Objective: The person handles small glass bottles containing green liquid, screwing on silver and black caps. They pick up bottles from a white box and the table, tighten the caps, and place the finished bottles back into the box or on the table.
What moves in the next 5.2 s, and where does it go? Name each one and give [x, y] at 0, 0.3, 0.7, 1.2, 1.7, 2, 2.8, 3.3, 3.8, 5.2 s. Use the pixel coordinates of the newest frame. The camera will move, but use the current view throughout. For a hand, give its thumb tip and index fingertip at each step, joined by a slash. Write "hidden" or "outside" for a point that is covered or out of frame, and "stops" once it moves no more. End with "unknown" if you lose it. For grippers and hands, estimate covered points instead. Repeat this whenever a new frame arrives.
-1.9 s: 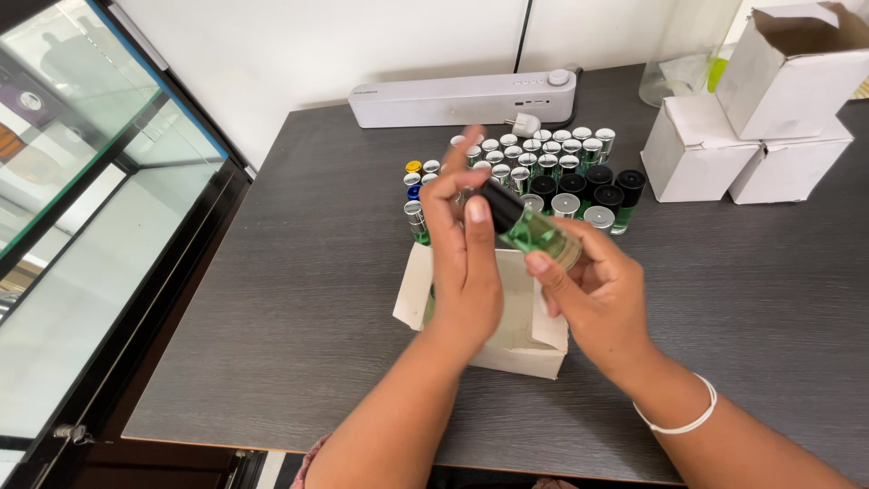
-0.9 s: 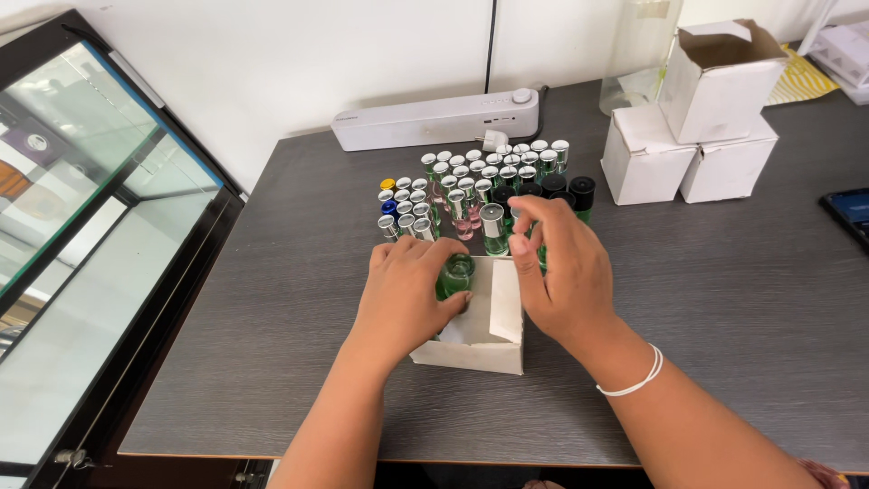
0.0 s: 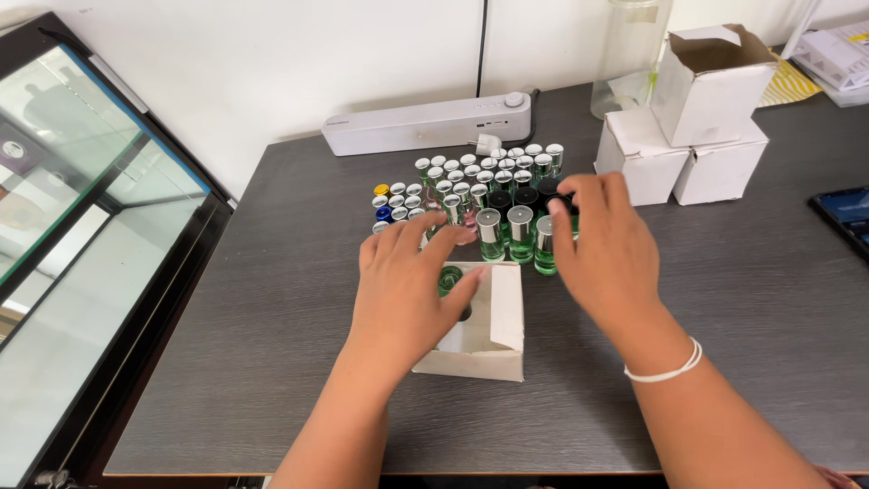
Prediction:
green glass bottle with silver sprayer: [546, 255] [546, 255] [538, 246] [514, 220] [461, 164] [450, 175] [432, 167] [438, 169] [446, 160] [464, 161]
silver bottle cap: [546, 231] [547, 231] [548, 231] [513, 190] [444, 113] [435, 130] [421, 121] [423, 114] [420, 119] [411, 119]
left hand: [477, 274]/[469, 240] [571, 240]/[570, 199] [456, 237]/[470, 209] [470, 215]/[501, 204] [467, 114]/[468, 89] [438, 124]/[465, 108] [429, 106]/[447, 97] [446, 133]/[435, 84] [434, 116]/[420, 66] [448, 139]/[477, 135]
right hand: [561, 206]/[568, 192] [546, 235]/[562, 230] [530, 259]/[573, 242] [545, 221]/[576, 207] [490, 92]/[460, 122] [452, 178]/[435, 178] [422, 200]/[418, 186] [409, 194]/[421, 177] [409, 185]/[421, 156] [428, 181]/[428, 151]

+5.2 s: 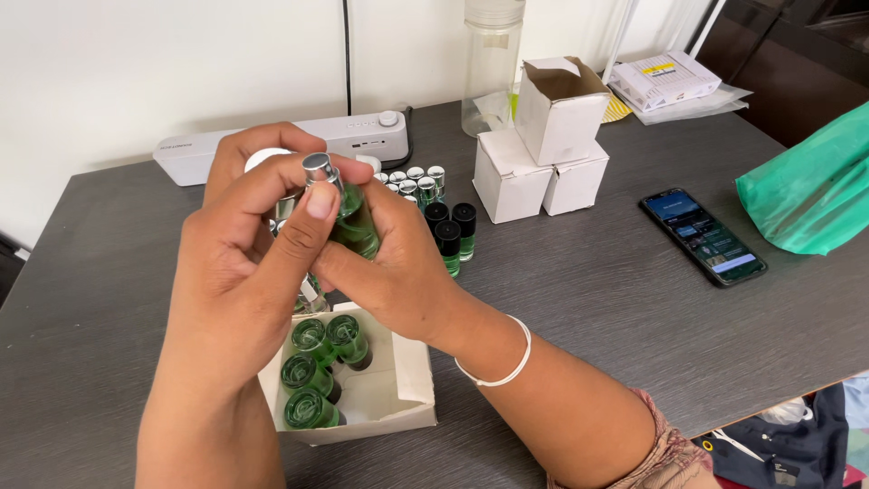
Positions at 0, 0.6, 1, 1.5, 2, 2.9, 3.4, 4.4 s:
green glass bottle with silver sprayer: [350, 221] [299, 231] [313, 216] [309, 236] [291, 237] [309, 206] [307, 254] [337, 217]
silver bottle cap: [269, 166] [222, 199] [201, 169] [210, 180] hidden hidden hidden [241, 225]
left hand: [325, 190]/[362, 177] [270, 176]/[301, 179] [282, 172]/[298, 217] [285, 190]/[321, 181] [249, 185]/[295, 197] [251, 153]/[324, 150] [263, 196]/[311, 203] [305, 186]/[329, 167]
right hand: [306, 235]/[300, 195] [326, 215]/[277, 227] [307, 223]/[285, 202] [290, 256]/[280, 233] [308, 248]/[264, 237] [296, 231]/[303, 212] [324, 269]/[281, 267] [338, 254]/[312, 194]

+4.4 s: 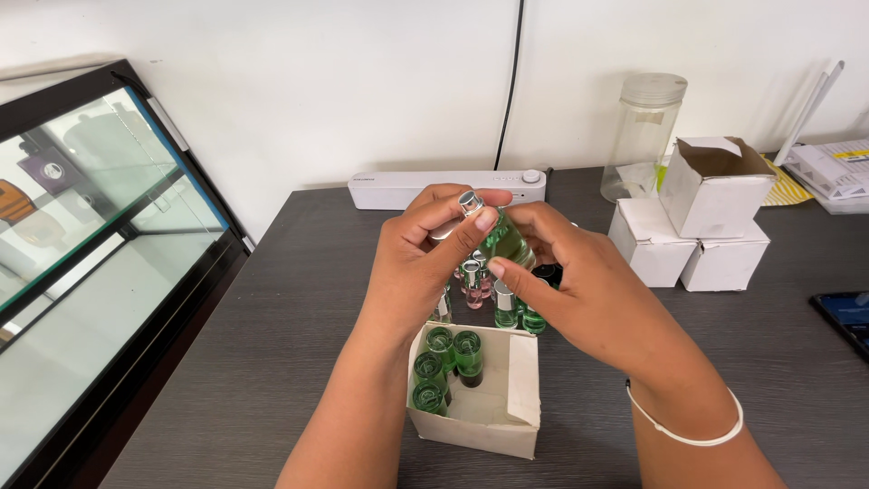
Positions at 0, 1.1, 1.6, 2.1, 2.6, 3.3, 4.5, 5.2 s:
green glass bottle with silver sprayer: [502, 240] [496, 259] [510, 242] [489, 266] [496, 239] [497, 262] [480, 273] [509, 250]
silver bottle cap: [443, 234] [440, 242] [439, 241] [423, 243] [433, 237] [436, 245] [435, 244] [455, 245]
left hand: [490, 215]/[505, 205] [487, 224]/[508, 213] [492, 222]/[500, 216] [471, 236]/[494, 220] [484, 217]/[496, 216] [481, 238]/[506, 229] [471, 238]/[500, 227] [501, 228]/[515, 210]
right hand: [497, 267]/[485, 223] [500, 275]/[469, 216] [490, 263]/[493, 222] [506, 273]/[471, 224] [489, 262]/[481, 212] [513, 266]/[486, 216] [503, 276]/[456, 267] [487, 273]/[495, 222]

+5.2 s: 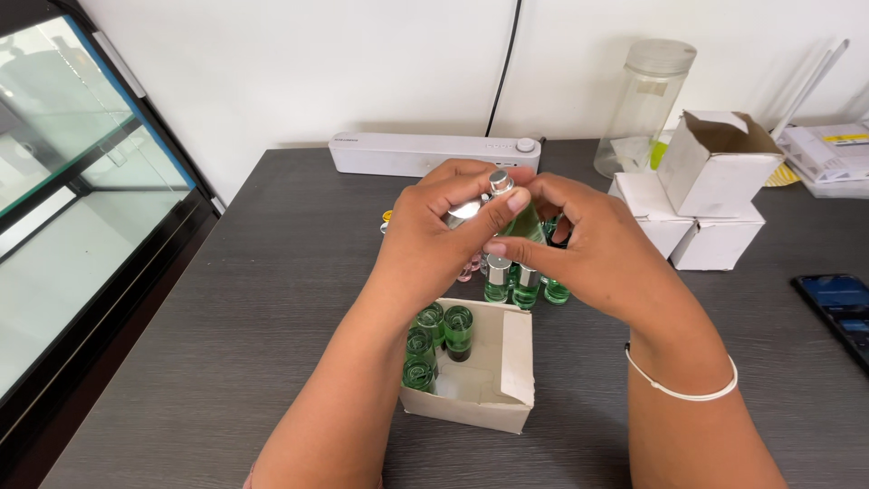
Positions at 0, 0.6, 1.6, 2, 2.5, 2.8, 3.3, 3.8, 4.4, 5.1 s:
green glass bottle with silver sprayer: [520, 221] [498, 245] [533, 217] [505, 228] [529, 208] [521, 236] [513, 250] [523, 223] [519, 275] [508, 222]
silver bottle cap: [463, 213] [428, 219] [456, 207] [440, 203] [450, 206] [450, 208] [446, 215] [450, 205] [450, 228] [455, 209]
left hand: [518, 196]/[532, 176] [480, 218]/[512, 199] [511, 197]/[529, 179] [492, 200]/[517, 185] [522, 199]/[523, 156] [517, 225]/[530, 187] [499, 234]/[525, 208] [522, 207]/[532, 185] [499, 243]/[531, 217] [512, 201]/[522, 188]
right hand: [494, 245]/[502, 189] [524, 248]/[485, 224] [497, 239]/[503, 186] [512, 243]/[480, 185] [499, 226]/[532, 196] [489, 268]/[503, 220] [531, 260]/[497, 193] [493, 254]/[540, 227] [536, 278]/[484, 232] [488, 243]/[516, 216]

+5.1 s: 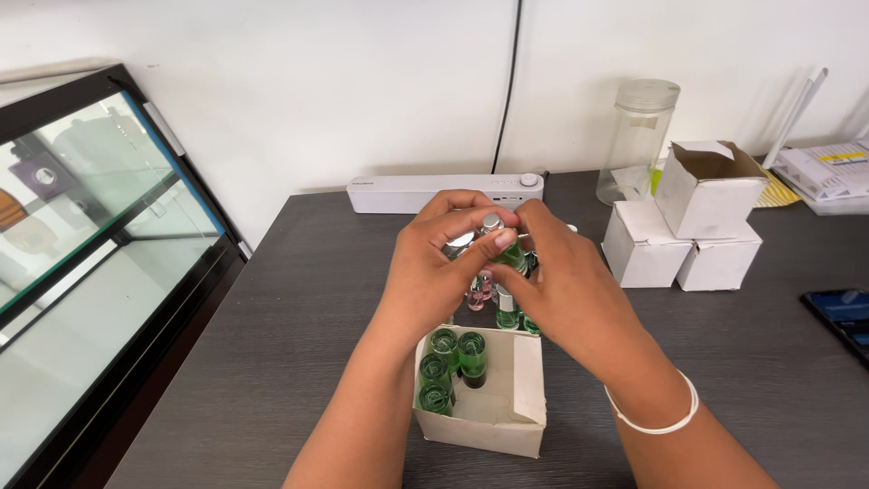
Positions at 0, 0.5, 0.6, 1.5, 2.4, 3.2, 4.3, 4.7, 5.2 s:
green glass bottle with silver sprayer: [506, 251] [497, 261] [497, 261] [507, 268] [514, 265] [508, 231] [500, 250] [488, 285] [495, 274]
silver bottle cap: [459, 242] [448, 243] [448, 243] [453, 250] [442, 252] [440, 235] [428, 237] [429, 252] [435, 250]
left hand: [507, 232]/[516, 221] [495, 235]/[510, 226] [497, 234]/[511, 224] [505, 245]/[520, 241] [494, 249]/[509, 229] [485, 213]/[498, 197] [476, 220]/[491, 217] [471, 258]/[499, 244] [485, 252]/[505, 234]
right hand: [491, 270]/[514, 246] [483, 283]/[463, 244] [482, 284]/[462, 256] [499, 282]/[487, 278] [530, 280]/[482, 267] [493, 254]/[492, 203] [477, 278]/[468, 255] [514, 286]/[471, 297] [503, 291]/[472, 277]

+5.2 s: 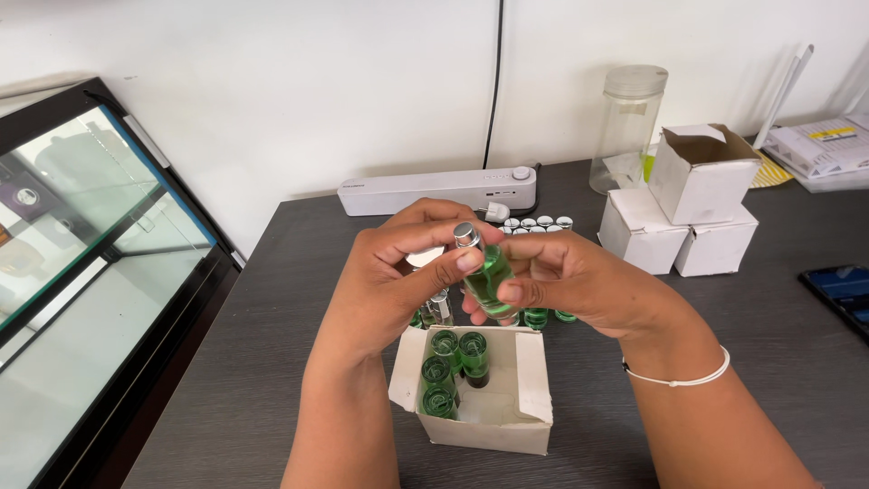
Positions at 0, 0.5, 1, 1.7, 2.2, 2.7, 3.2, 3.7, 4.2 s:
green glass bottle with silver sprayer: [489, 278] [498, 319] [502, 295] [516, 271] [508, 282] [494, 314] [497, 297] [486, 291] [496, 250]
silver bottle cap: [425, 258] [438, 277] [443, 268] [454, 259] [447, 258] [443, 266] [443, 264] [417, 271] [428, 241]
left hand: [478, 257]/[497, 237] [487, 285]/[508, 276] [493, 270]/[510, 256] [506, 259]/[522, 241] [494, 263]/[511, 244] [478, 279]/[502, 270] [486, 280]/[507, 256] [475, 284]/[490, 255] [480, 230]/[481, 216]
right hand: [498, 295]/[466, 281] [503, 340]/[459, 334] [495, 318]/[489, 323] [492, 307]/[480, 282] [484, 310]/[477, 278] [515, 301]/[459, 311] [520, 313]/[474, 282] [505, 324]/[481, 245] [466, 281]/[482, 230]

